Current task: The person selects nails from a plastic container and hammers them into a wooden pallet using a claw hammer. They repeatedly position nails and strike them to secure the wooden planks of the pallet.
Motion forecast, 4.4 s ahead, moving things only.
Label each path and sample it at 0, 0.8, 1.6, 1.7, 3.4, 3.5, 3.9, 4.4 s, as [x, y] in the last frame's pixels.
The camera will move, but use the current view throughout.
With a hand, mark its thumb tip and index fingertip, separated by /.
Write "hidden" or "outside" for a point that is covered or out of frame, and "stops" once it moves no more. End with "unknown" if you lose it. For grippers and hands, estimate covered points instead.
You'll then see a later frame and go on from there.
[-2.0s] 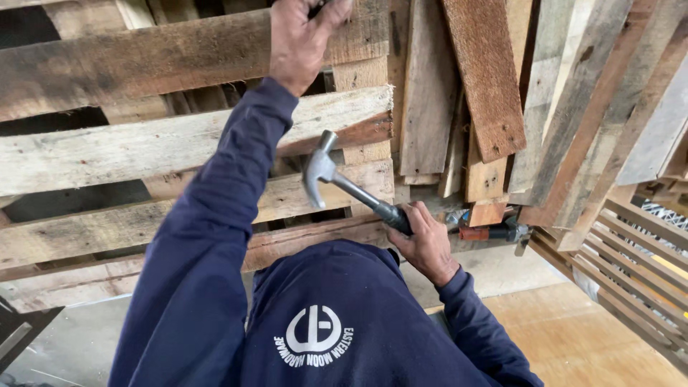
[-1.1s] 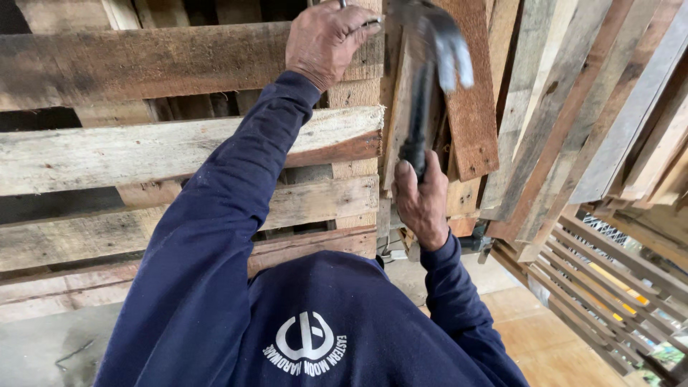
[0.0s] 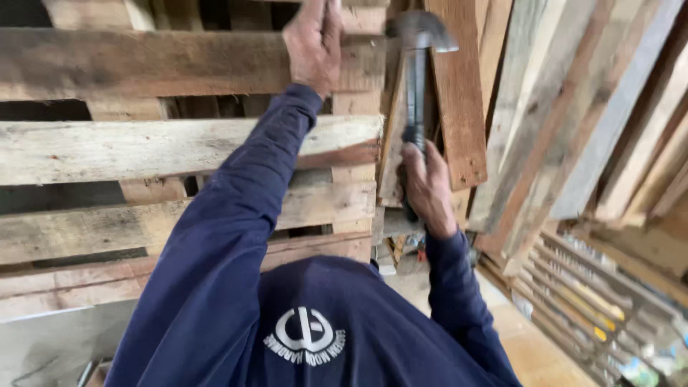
claw hammer with black grip: [415, 91] [415, 136] [591, 204] [589, 223] [407, 242] [388, 246] [417, 266] [412, 256]
bunch of nails: hidden hidden hidden [349, 27] hidden hidden [335, 279] [348, 297]
left hand: [332, 8]/[332, 10] [376, 42]/[370, 42] [365, 36]/[365, 36] [359, 19]/[360, 28] unknown
right hand: [417, 152]/[410, 152] [398, 178]/[399, 176] [496, 237]/[479, 193] [478, 221]/[468, 189] [400, 269]/[400, 270] [387, 276]/[390, 279] [413, 289]/[412, 286] [413, 288]/[411, 282]

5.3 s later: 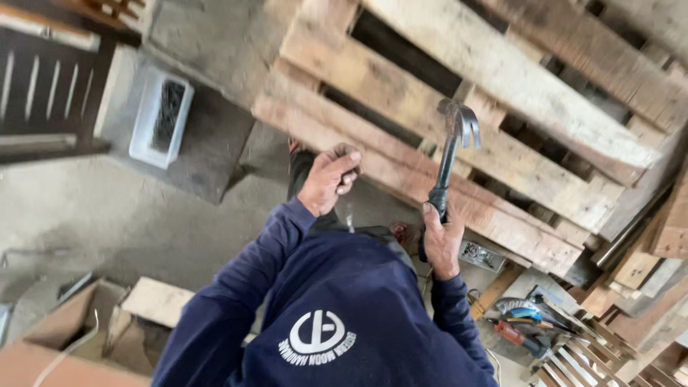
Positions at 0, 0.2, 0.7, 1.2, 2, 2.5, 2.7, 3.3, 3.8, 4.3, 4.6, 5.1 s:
claw hammer with black grip: [447, 161] [459, 128] [426, 81] [432, 66] [432, 66] [432, 66] [436, 70] [448, 82] outside outside outside outside
bunch of nails: [348, 173] [337, 99] hidden hidden hidden hidden outside outside outside outside outside outside
left hand: [357, 156]/[355, 163] [342, 77]/[341, 85] outside outside outside outside outside outside outside outside outside outside
right hand: [428, 206]/[430, 206] [433, 172]/[443, 173] [424, 102]/[442, 87] outside outside outside outside [437, 105]/[449, 105] [420, 20]/[424, 23] outside/[420, 3] outside outside/[425, 2]

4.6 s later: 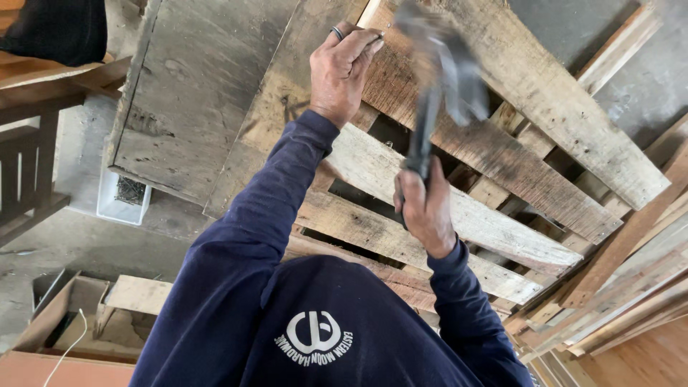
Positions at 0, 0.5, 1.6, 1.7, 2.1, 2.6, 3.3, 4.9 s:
claw hammer with black grip: [426, 120] [431, 141] [485, 175] [427, 116] [443, 147] [408, 115] [429, 134] [401, 138]
bunch of nails: [351, 44] [350, 37] hidden hidden hidden hidden [343, 67] [321, 58]
left hand: [378, 43]/[377, 36] [383, 31]/[379, 30] [329, 2]/[326, 8] [330, 3]/[324, 6] outside/[327, 5] [330, 4]/[322, 10] [364, 57]/[357, 49] [328, 50]/[322, 58]
right hand: [411, 172]/[407, 170] [416, 187]/[406, 187] [481, 187]/[453, 176] [439, 167]/[427, 174] [429, 161]/[424, 162] [407, 162]/[407, 166] [408, 183]/[405, 179] [410, 183]/[417, 174]

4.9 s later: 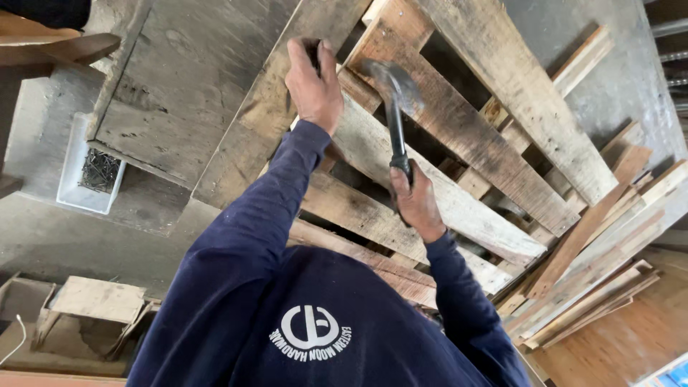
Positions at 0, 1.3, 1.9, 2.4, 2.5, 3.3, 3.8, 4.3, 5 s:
claw hammer with black grip: [396, 131] [390, 171] [370, 175] [335, 160] [343, 165] [447, 185] [540, 277] [571, 303] [378, 144]
bunch of nails: [313, 54] hidden [316, 81] hidden hidden hidden hidden hidden [289, 88]
left hand: [320, 45]/[313, 54] [346, 83]/[345, 73] [330, 81]/[331, 73] [275, 51]/[280, 49] [255, 54]/[274, 47] [330, 78]/[336, 74] [334, 76]/[341, 69] [332, 75]/[340, 65] [280, 70]/[279, 53]
right hand: [404, 175]/[409, 167] [367, 200]/[365, 199] [364, 209]/[363, 212] [341, 197]/[340, 200] [344, 204]/[344, 203] [402, 222]/[394, 207] [462, 238]/[456, 215] [494, 272]/[495, 233] [389, 183]/[392, 180]

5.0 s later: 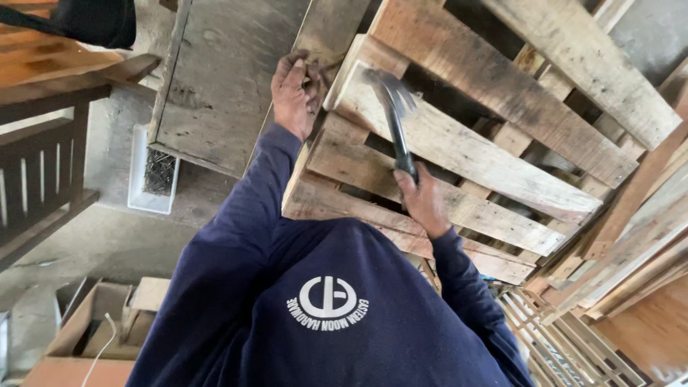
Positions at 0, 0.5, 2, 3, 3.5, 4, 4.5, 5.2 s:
claw hammer with black grip: [397, 131] [403, 118] [577, 193] [650, 209] [589, 199] [461, 158] [413, 168] [394, 167]
bunch of nails: [308, 82] [308, 86] [304, 89] [288, 80] [282, 81] [295, 121] [328, 148] [321, 131]
left hand: [300, 65]/[299, 49] [302, 67]/[310, 55] [308, 80]/[307, 69] [293, 74]/[289, 77] [282, 76]/[283, 70] [281, 99]/[287, 87] [325, 119]/[324, 126] [335, 116]/[329, 111]
right hand: [409, 169]/[412, 167] [405, 157]/[408, 151] [503, 197]/[484, 179] [483, 186]/[463, 161] [481, 198]/[461, 161] [428, 202]/[420, 190] [409, 210]/[408, 201] [405, 206]/[402, 205]

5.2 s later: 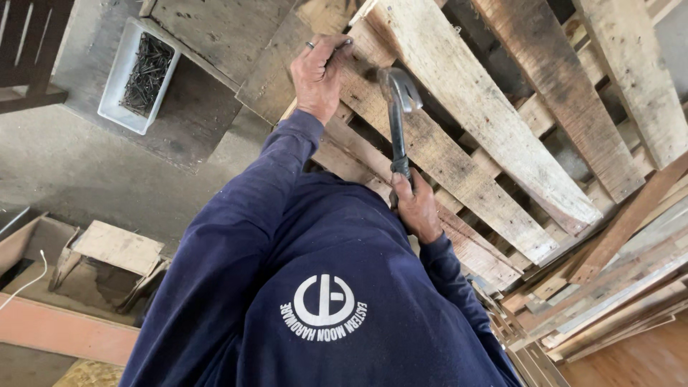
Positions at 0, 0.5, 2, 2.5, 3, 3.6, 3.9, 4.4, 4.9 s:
claw hammer with black grip: [397, 131] [395, 117] [417, 134] [464, 101] [404, 119] [396, 128] [397, 127] [406, 138] [495, 181]
bunch of nails: [331, 60] [331, 62] hidden hidden hidden [295, 93] [320, 95] [325, 78] hidden
left hand: [350, 47]/[345, 39] [351, 49]/[349, 38] [322, 9]/[321, 18] [315, 15]/[310, 19] [315, 14]/[312, 18] [297, 61]/[298, 69] [320, 71]/[331, 75] [346, 70]/[341, 61] [303, 53]/[303, 43]
right hand: [395, 174]/[392, 176] [398, 166]/[392, 165] [411, 185]/[405, 179] [444, 179]/[433, 155] [399, 171]/[394, 173] [395, 170]/[389, 173] [396, 173]/[391, 174] [398, 186]/[395, 185] [442, 216]/[421, 189]

